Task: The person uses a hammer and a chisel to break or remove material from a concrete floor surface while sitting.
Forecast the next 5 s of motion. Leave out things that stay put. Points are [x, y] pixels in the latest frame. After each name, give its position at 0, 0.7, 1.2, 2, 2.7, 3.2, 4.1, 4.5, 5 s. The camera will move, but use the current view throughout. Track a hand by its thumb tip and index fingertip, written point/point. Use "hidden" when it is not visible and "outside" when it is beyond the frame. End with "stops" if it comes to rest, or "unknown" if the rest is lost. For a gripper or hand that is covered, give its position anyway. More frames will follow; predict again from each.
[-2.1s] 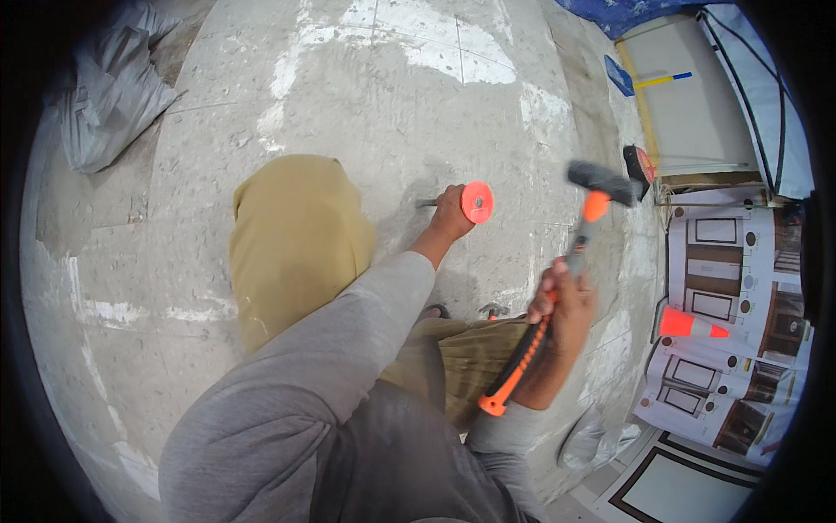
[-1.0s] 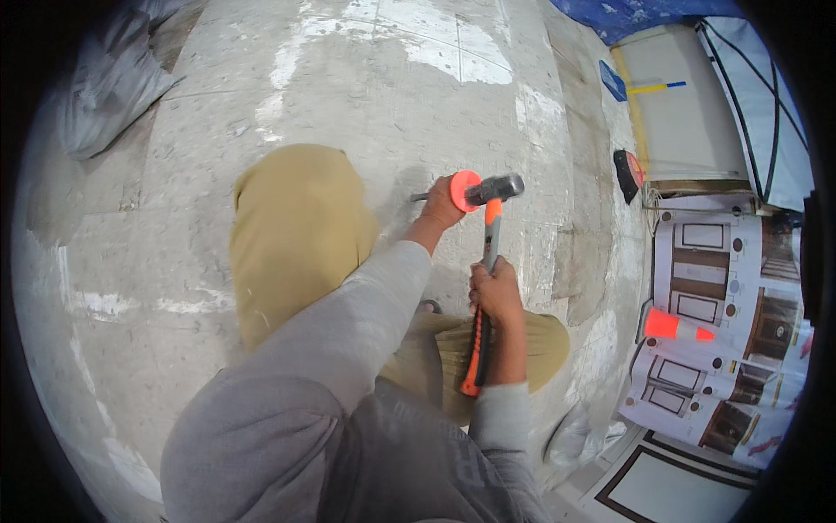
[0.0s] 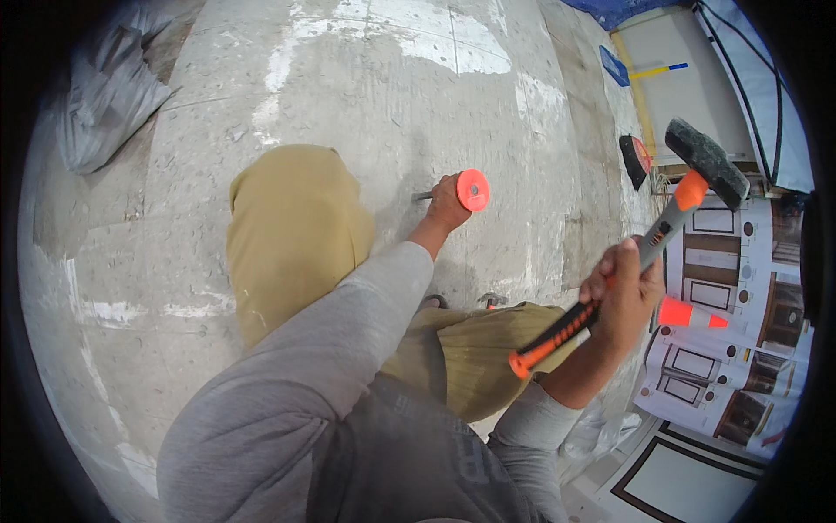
orange and black handled sledgehammer: [643, 254] [583, 251] [543, 267] [538, 251] [519, 247] [572, 256] [574, 260] [729, 297] [542, 256]
chisel with orange hand guard: [456, 194] [459, 197] [478, 209] [467, 195] [465, 192] [478, 209] [467, 199] stops
left hand: [471, 197]/[470, 185] [474, 202]/[473, 191] [492, 218]/[492, 208] [484, 198]/[483, 187] [482, 199]/[482, 188] [491, 220]/[492, 206] [482, 205]/[481, 194] [484, 200]/[481, 189] [489, 202]/[488, 189]
right hand: [624, 238]/[617, 247] [572, 250]/[567, 257] [533, 267]/[529, 277] [524, 255]/[522, 265] [505, 252]/[505, 263] [558, 257]/[555, 268] [560, 263]/[556, 270] [726, 278]/[718, 269] [529, 259]/[527, 270]

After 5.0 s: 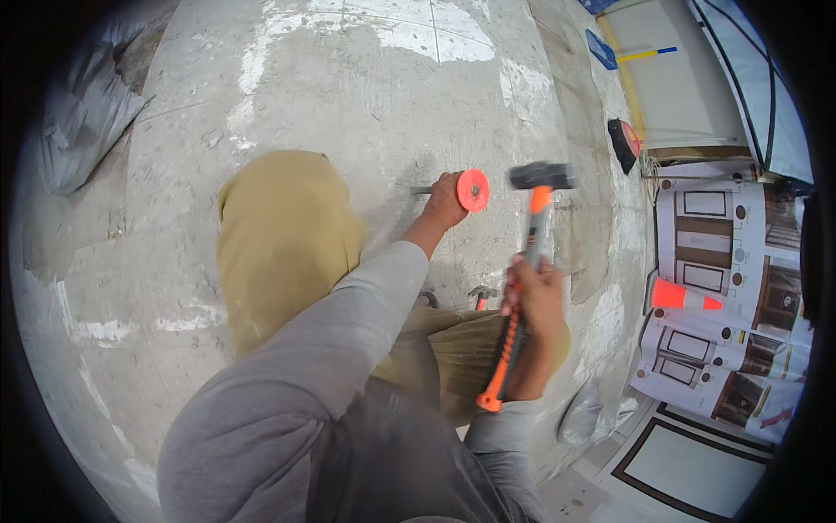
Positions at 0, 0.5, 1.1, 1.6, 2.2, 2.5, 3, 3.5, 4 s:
orange and black handled sledgehammer: [530, 255] [488, 261] [538, 246] [535, 259] [511, 263] [513, 247] [478, 234] [462, 236] [425, 256]
chisel with orange hand guard: [456, 191] [452, 186] [457, 187] [456, 202] [449, 227] [447, 225] [392, 146] [417, 86] [299, 69]
left hand: [473, 195]/[472, 182] [470, 195]/[469, 182] [471, 188]/[470, 174] [472, 212]/[471, 199] [464, 246]/[467, 229] [465, 240]/[464, 224] [412, 137]/[403, 129] [444, 94]/[436, 85] [312, 87]/[315, 77]
right hand: [516, 259]/[514, 270] [475, 258]/[474, 269] [519, 242]/[517, 254] [525, 256]/[523, 268] [517, 244]/[514, 244] [517, 238]/[506, 239] [495, 225]/[487, 223] [473, 220]/[468, 223] [428, 285]/[423, 262]

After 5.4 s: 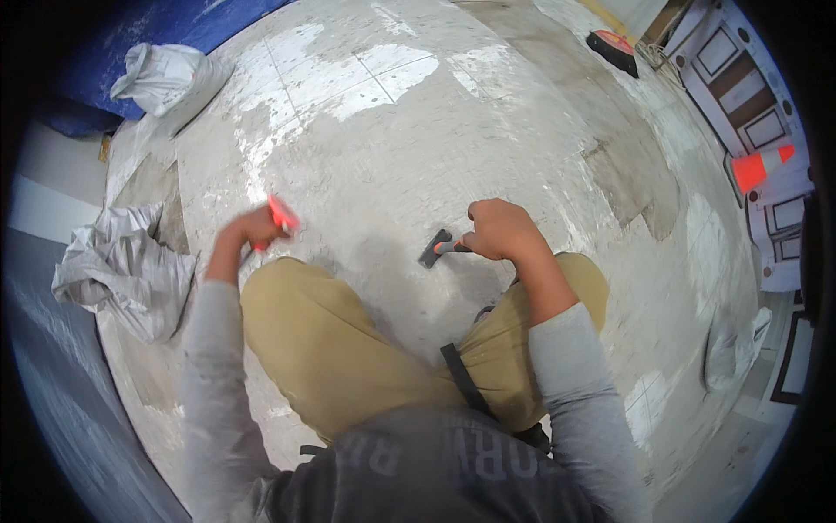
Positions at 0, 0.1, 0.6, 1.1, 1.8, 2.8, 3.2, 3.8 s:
orange and black handled sledgehammer: [460, 246] [460, 242] [448, 253] [450, 255] [473, 225] [474, 234] [488, 247] [449, 243]
chisel with orange hand guard: [273, 224] [277, 231] [291, 259] [305, 285] [295, 119] [347, 143] [355, 151] [347, 147]
left hand: [303, 242]/[295, 239] [321, 306]/[313, 303] [335, 283]/[329, 279] [341, 280]/[337, 276] [313, 139]/[301, 135] [368, 150]/[363, 135] [375, 153]/[368, 143] [367, 141]/[360, 137]
right hand: [465, 243]/[488, 228] [472, 229]/[478, 219] [451, 237]/[445, 232] [447, 236]/[435, 230] [485, 206]/[488, 196] [496, 230]/[493, 206] [516, 249]/[516, 246] [448, 257]/[454, 261]

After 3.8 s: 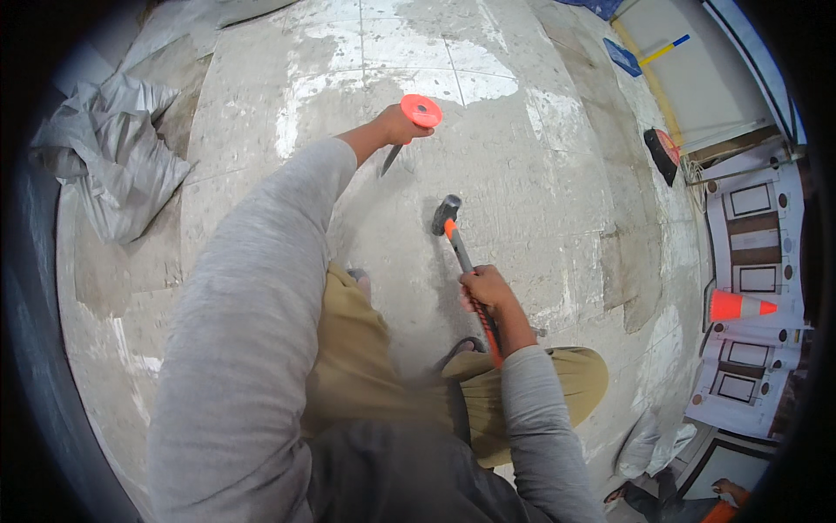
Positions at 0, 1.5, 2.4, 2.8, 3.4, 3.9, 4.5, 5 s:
orange and black handled sledgehammer: [466, 267] [431, 274] [445, 272] [595, 158] [507, 207] [466, 224] [532, 221] [577, 224]
chisel with orange hand guard: [409, 128] [406, 154] [418, 151] [418, 154] [417, 153] [419, 158] [421, 154] [422, 161]
left hand: [434, 133]/[425, 124] [415, 169]/[413, 154] [429, 166]/[428, 151] [429, 171]/[428, 154] [429, 170]/[429, 154] [435, 167]/[432, 153] [436, 167]/[430, 152] [436, 177]/[430, 162]
right hand: [460, 280]/[464, 286] [419, 290]/[418, 292] [434, 274]/[433, 279] [573, 152]/[569, 159] [493, 213]/[493, 220] [460, 231]/[462, 237] [515, 232]/[514, 237] [550, 241]/[550, 236]

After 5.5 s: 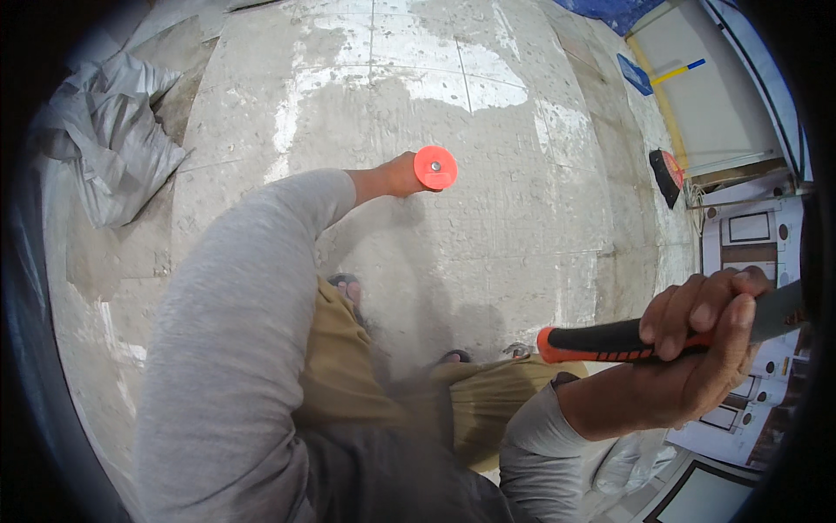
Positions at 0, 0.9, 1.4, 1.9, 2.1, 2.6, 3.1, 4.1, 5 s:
orange and black handled sledgehammer: [745, 322] [599, 255] [611, 275] [668, 263] [476, 251] [669, 235] [517, 253] [510, 257] [560, 261]
left hand: [440, 191]/[433, 177] [447, 178]/[433, 171] [447, 190]/[440, 176] [450, 191]/[444, 178] [451, 186]/[450, 168] [453, 192]/[447, 179] [456, 192]/[452, 177] [450, 190]/[446, 177] [450, 189]/[442, 175]
right hand: [752, 295]/[743, 277] [570, 269]/[567, 274] [579, 288]/[576, 285] [636, 226]/[637, 224] [463, 261]/[466, 268] [633, 208]/[631, 214] [499, 264]/[500, 271] [494, 265]/[494, 270] [537, 269]/[536, 272]

